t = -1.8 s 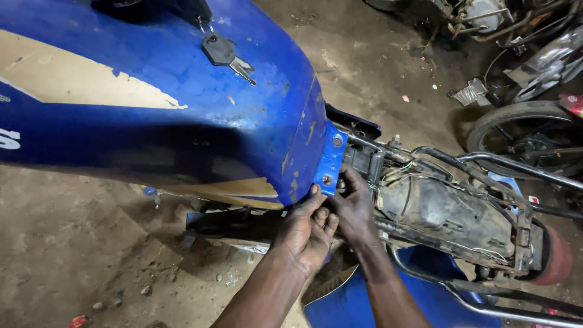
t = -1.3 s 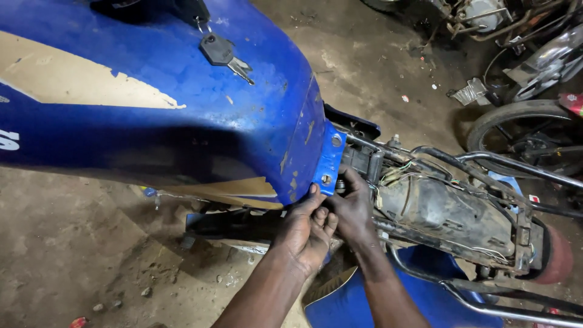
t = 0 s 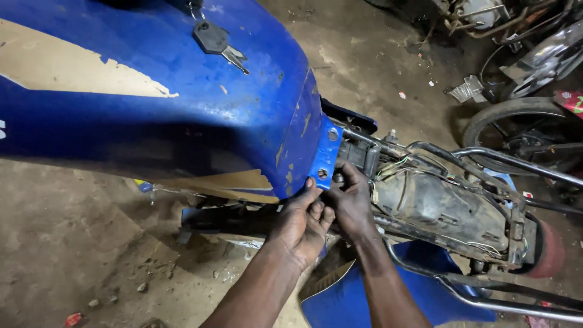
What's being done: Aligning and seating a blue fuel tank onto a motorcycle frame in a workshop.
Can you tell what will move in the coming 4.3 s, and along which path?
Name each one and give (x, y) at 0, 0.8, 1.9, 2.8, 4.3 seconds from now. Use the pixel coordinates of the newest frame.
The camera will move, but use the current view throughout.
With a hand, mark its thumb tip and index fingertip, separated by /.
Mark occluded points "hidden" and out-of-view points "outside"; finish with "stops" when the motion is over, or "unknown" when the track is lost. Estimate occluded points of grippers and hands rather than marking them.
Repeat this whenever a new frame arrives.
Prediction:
blue fuel tank: (159, 90) (157, 91) (157, 89) (159, 90) (132, 92)
left hand: (319, 180)/(315, 184) (320, 180)/(315, 186) (320, 181)/(316, 187) (317, 182)/(316, 185) (299, 200)/(313, 209)
right hand: (314, 177)/(316, 171) (309, 180)/(309, 175) (313, 178)/(312, 168) (355, 163)/(341, 163) (316, 159)/(318, 169)

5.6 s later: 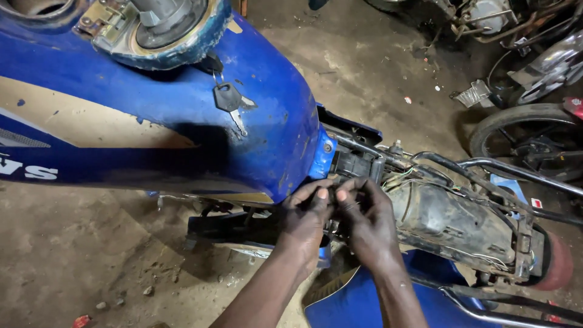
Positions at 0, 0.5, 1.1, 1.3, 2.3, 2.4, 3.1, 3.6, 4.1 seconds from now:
handful of small bolts and spacers: hidden (333, 198) hidden hidden (319, 202) (316, 201) (335, 193) hidden hidden
left hand: (326, 190)/(324, 187) (321, 187)/(332, 189) (312, 188)/(324, 194) (330, 190)/(332, 198) (307, 191)/(323, 202) (305, 191)/(318, 198) (264, 214)/(263, 220) (230, 202)/(257, 204) (229, 207)/(257, 210)
right hand: (339, 192)/(340, 194) (331, 201)/(328, 195) (326, 206)/(327, 208) (337, 198)/(331, 207) (333, 194)/(327, 199) (322, 203)/(318, 196) (338, 193)/(336, 193) (332, 191)/(329, 190) (329, 190)/(327, 189)

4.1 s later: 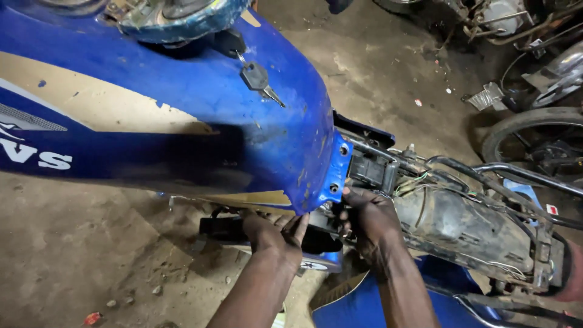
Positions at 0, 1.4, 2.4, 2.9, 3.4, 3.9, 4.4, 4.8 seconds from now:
handful of small bolts and spacers: hidden hidden hidden (350, 197) (366, 201) (361, 173) (353, 187) (362, 186)
left hand: (241, 206)/(269, 209) (272, 189)/(288, 192) (305, 231)/(313, 219) (331, 181)/(351, 176) (360, 189)/(355, 191) (362, 175)/(362, 161) (344, 169)/(352, 176) (349, 171)/(351, 181)
right hand: (341, 190)/(339, 190) (337, 184)/(335, 185) (338, 181)/(337, 188) (374, 213)/(348, 182) (378, 188)/(381, 195) (373, 178)/(373, 167) (358, 185)/(358, 176) (349, 188)/(352, 180)

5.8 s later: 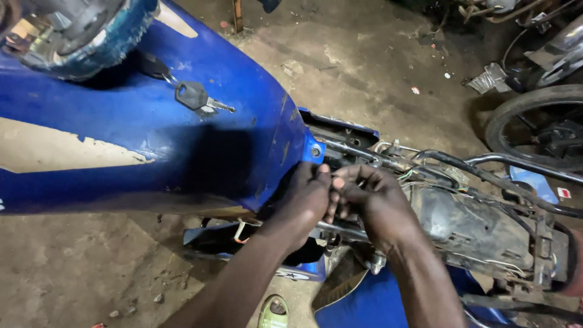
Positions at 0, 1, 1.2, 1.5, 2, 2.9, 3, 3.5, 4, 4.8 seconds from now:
left hand: (323, 163)/(337, 184) (329, 142)/(327, 137) (335, 150)/(332, 138) (339, 155)/(336, 141) (337, 156)/(330, 147) (329, 148)/(328, 150) (326, 149)/(325, 152) (329, 160)/(327, 153) (325, 157)/(324, 157) (322, 154)/(322, 159)
right hand: (337, 179)/(334, 176) (334, 158)/(332, 167) (338, 165)/(335, 172) (336, 162)/(334, 167) (336, 158)/(335, 162) (338, 167)/(334, 162) (337, 168)/(334, 163) (330, 170)/(323, 167) (324, 166)/(322, 159) (317, 169)/(322, 165)

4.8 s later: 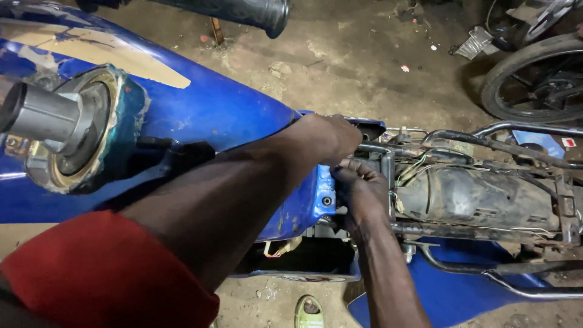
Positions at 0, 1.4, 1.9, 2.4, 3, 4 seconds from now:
left hand: (334, 155)/(335, 159) (331, 157)/(333, 149) (345, 134)/(350, 126) (335, 260)/(338, 250) (337, 244)/(329, 241) (324, 219)/(320, 216)
right hand: (333, 171)/(337, 166) (330, 168)/(334, 158) (350, 192)/(347, 195) (353, 250)/(355, 221) (350, 250)/(342, 239) (333, 208)/(315, 193)

